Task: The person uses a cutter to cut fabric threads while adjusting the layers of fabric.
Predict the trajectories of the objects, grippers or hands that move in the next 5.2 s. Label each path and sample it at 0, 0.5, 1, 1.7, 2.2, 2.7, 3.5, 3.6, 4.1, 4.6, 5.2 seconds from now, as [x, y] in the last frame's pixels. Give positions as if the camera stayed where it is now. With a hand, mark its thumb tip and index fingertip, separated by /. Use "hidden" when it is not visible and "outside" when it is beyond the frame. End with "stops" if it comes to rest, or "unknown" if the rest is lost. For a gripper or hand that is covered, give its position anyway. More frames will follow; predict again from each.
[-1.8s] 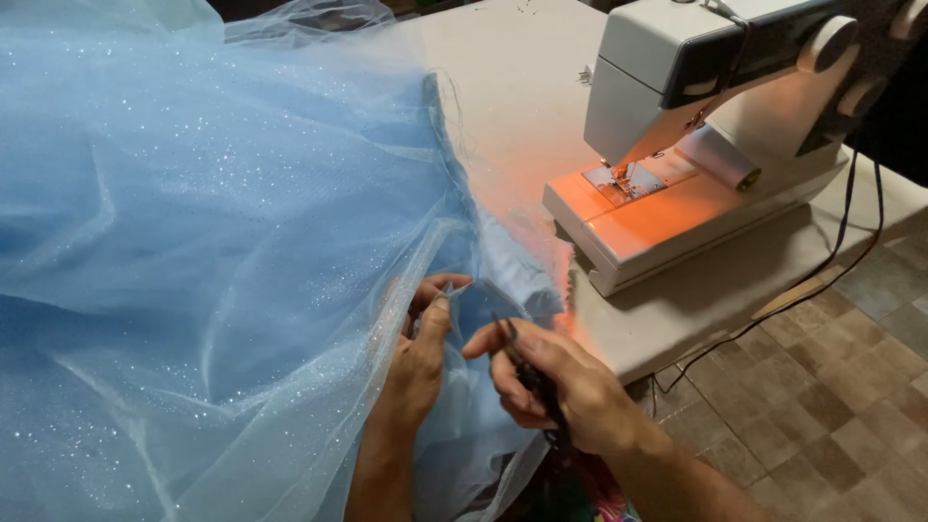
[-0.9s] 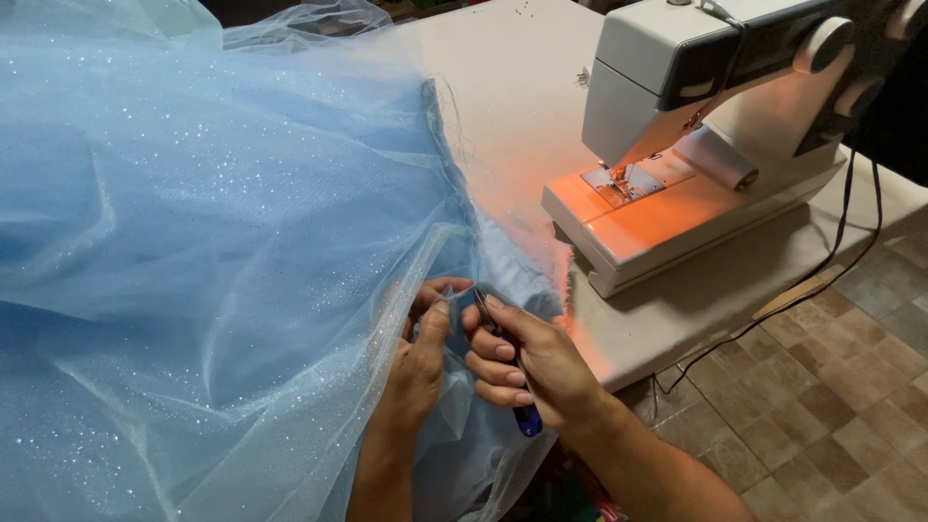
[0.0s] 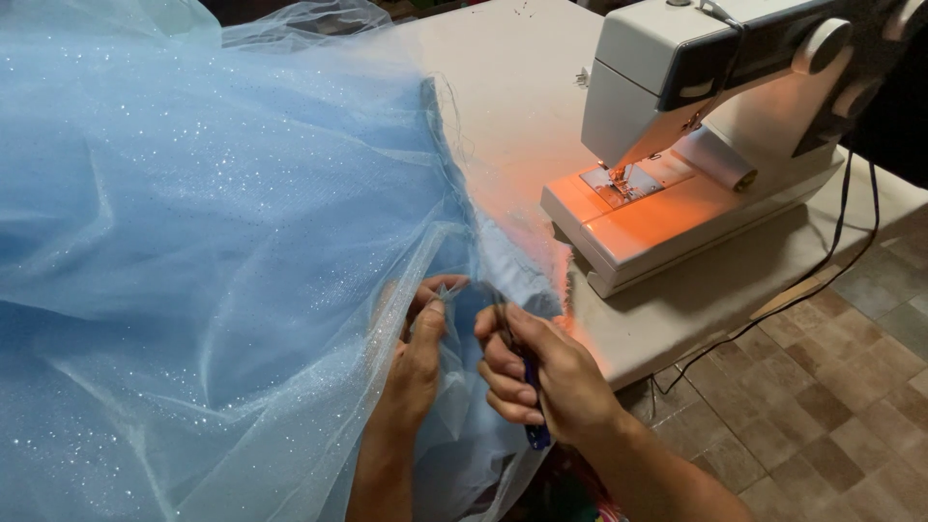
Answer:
blue-handled thread snips: [523, 368] [538, 292] [526, 345] [551, 355] [578, 335] [556, 315] [560, 317] stops
glittery light blue tulle dress: [239, 270] [234, 268] [217, 266] [227, 272] [230, 272] [227, 272] [222, 279] [221, 279] [217, 286] stops
left hand: [439, 302]/[441, 316] [499, 371]/[462, 319] [252, 339]/[153, 271] [208, 461]/[76, 386] [502, 368]/[498, 366] [473, 365]/[453, 315] [384, 361]/[392, 352] [387, 371]/[394, 357] [383, 358]/[387, 371] [378, 357]/[387, 369] [388, 370]/[402, 376]
right hand: [512, 303]/[477, 331] [497, 289]/[500, 280] [502, 350]/[498, 351] [511, 354]/[512, 354] [529, 341]/[527, 317] [508, 306]/[499, 278] [513, 312]/[508, 289] stops

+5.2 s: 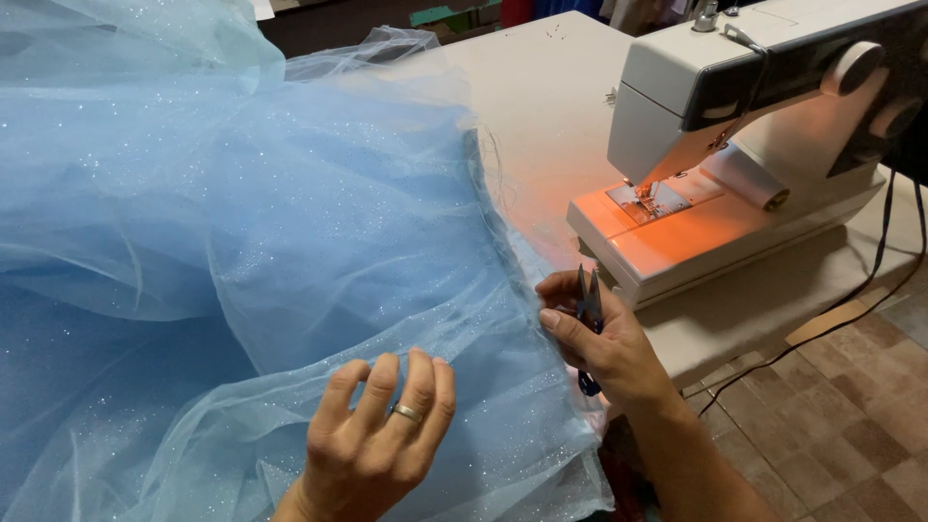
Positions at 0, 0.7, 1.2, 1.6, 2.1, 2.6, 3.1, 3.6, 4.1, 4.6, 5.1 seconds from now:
blue-handled thread snips: [590, 323] [582, 328] [503, 336] [504, 347] [555, 326] [660, 424] [648, 440] [644, 426] [643, 428] [648, 431] [653, 431]
glittery light blue tulle dress: [273, 281] [276, 277] [266, 286] [265, 289] [267, 288] [313, 287] [339, 299] [333, 295] [326, 293] stops
left hand: [424, 361]/[436, 369] [406, 321]/[408, 320] [396, 314]/[405, 330] [397, 311]/[409, 330] [397, 305]/[408, 319] [396, 298]/[407, 307] [566, 502]/[528, 439] [504, 424]/[498, 408] [488, 407]/[486, 392] [472, 378]/[473, 369] [490, 416]/[501, 416]
right hand: [543, 315]/[540, 295] [506, 336]/[528, 301] [466, 310]/[461, 302] [477, 312]/[465, 327] [497, 319]/[500, 308] [606, 435]/[596, 423] [590, 436]/[590, 452] [589, 410]/[593, 424] [593, 430]/[585, 408] [592, 426]/[607, 422] [606, 429]/[581, 403]

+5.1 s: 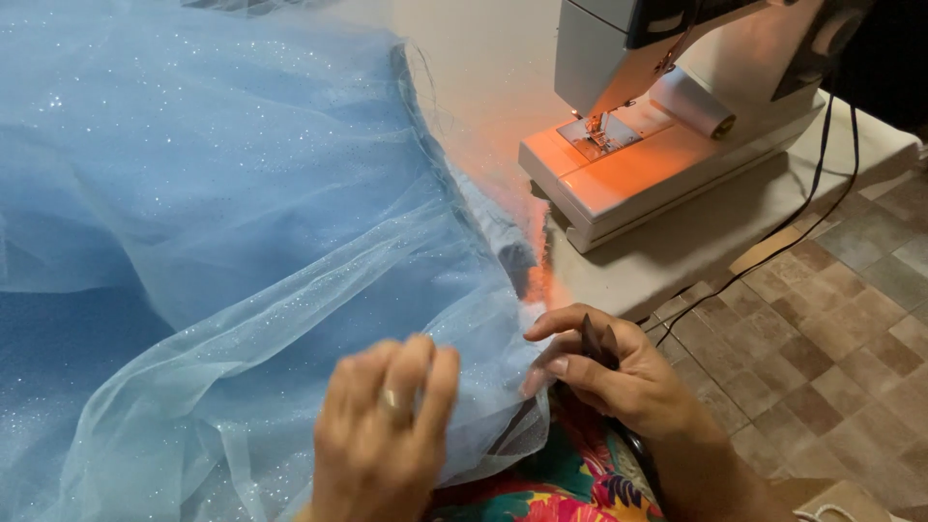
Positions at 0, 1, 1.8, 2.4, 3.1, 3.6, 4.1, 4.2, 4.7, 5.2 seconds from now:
blue-handled thread snips: [600, 358] [590, 381] [568, 333] [550, 321] [544, 313] [547, 319] [544, 471] [523, 490] [569, 357] [534, 339]
left hand: [432, 358]/[444, 358] [495, 363]/[484, 372] [468, 369]/[475, 366] [446, 337]/[470, 369] [440, 333]/[469, 357] [442, 335]/[467, 364] [514, 294]/[460, 277] [535, 293]/[468, 269] [471, 278]/[468, 286] [461, 290]/[462, 293]
right hand: [555, 361]/[530, 339] [537, 362]/[526, 345] [518, 334]/[511, 343] [502, 312]/[501, 332] [495, 307]/[500, 332] [499, 317]/[500, 334] [485, 469]/[484, 454] [473, 484]/[478, 472] [595, 287]/[526, 349] [521, 296]/[494, 320]

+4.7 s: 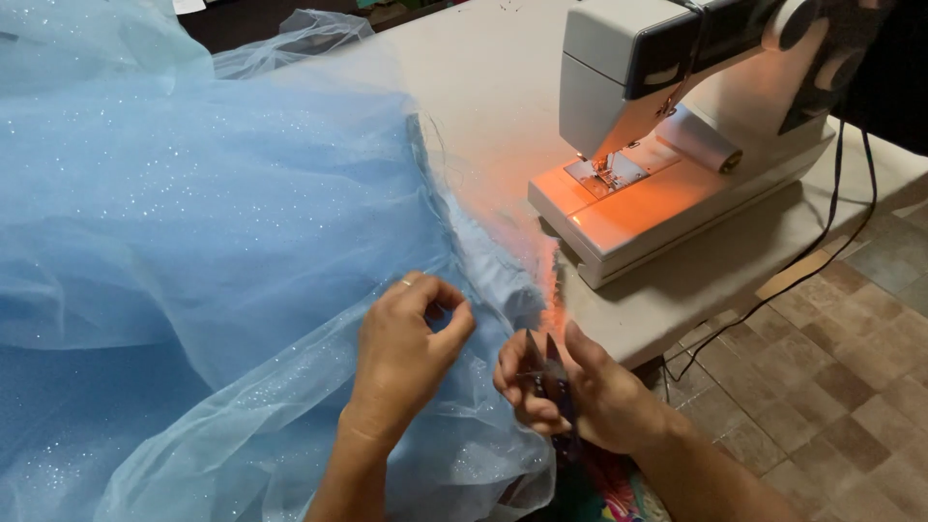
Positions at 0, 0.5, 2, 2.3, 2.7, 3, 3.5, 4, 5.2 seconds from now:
blue-handled thread snips: [552, 389] [523, 369] [523, 389] [532, 364] [549, 393] [523, 372] stops
left hand: [462, 309]/[459, 317] [451, 322]/[452, 325] [465, 307]/[466, 309] [477, 320]/[485, 324] [468, 320]/[470, 322] [461, 316]/[463, 318] [459, 315]/[464, 316] stops
right hand: [575, 319]/[512, 380] [509, 327]/[485, 351] [502, 341]/[479, 365] [515, 327]/[499, 347] [537, 359]/[507, 369] [498, 328]/[475, 352] [498, 324]/[476, 350] stops

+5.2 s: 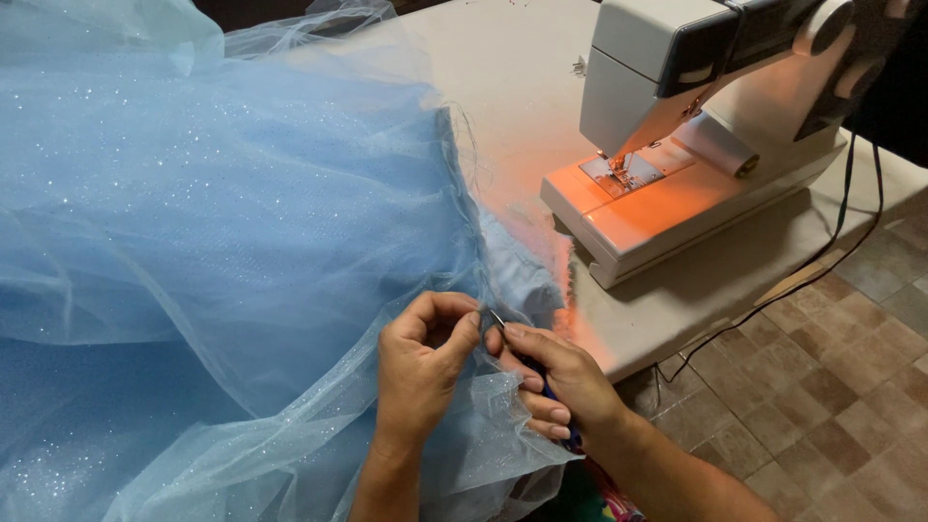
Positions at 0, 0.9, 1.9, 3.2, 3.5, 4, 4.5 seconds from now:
blue-handled thread snips: [535, 373] [533, 371] [531, 370] [557, 334] [587, 356] [589, 396] [545, 390]
glittery light blue tulle dress: [254, 283] [253, 282] [252, 281] [249, 281] [261, 289] [265, 298] [261, 300]
left hand: [474, 315]/[477, 313] [474, 315]/[477, 312] [474, 312]/[477, 310] [465, 314]/[472, 314] [490, 344]/[493, 343] [490, 339]/[490, 341] [493, 335]/[489, 342]
right hand: [508, 325]/[489, 349] [508, 326]/[487, 348] [506, 321]/[488, 346] [507, 332]/[520, 298] [553, 351]/[574, 365] [582, 340]/[532, 380] [523, 345]/[502, 380]

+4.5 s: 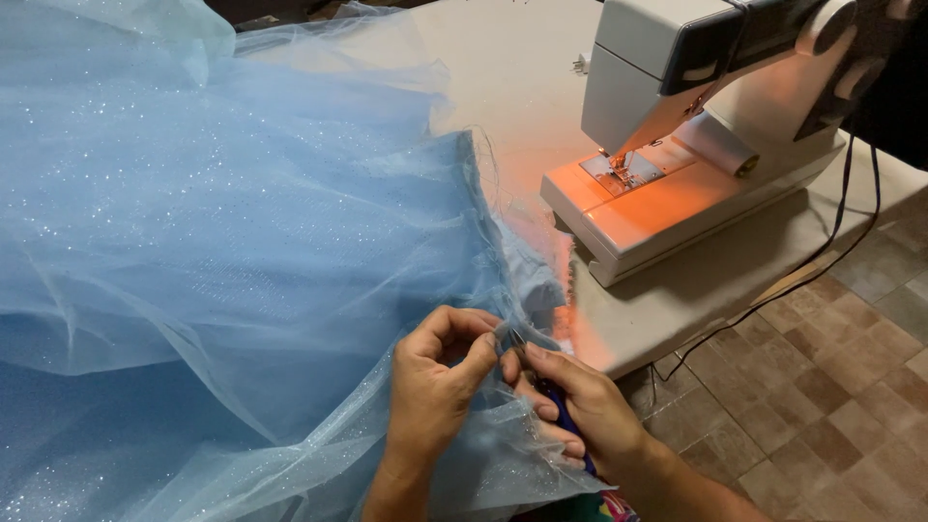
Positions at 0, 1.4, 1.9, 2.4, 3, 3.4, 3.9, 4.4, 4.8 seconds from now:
right hand: [528, 343]/[506, 379] [530, 331]/[518, 368] [527, 337]/[506, 373] [526, 327]/[505, 363] [527, 325]/[510, 363] [526, 323]/[515, 359] [524, 327]/[504, 361] [523, 321]/[504, 352] [523, 317]/[503, 352]

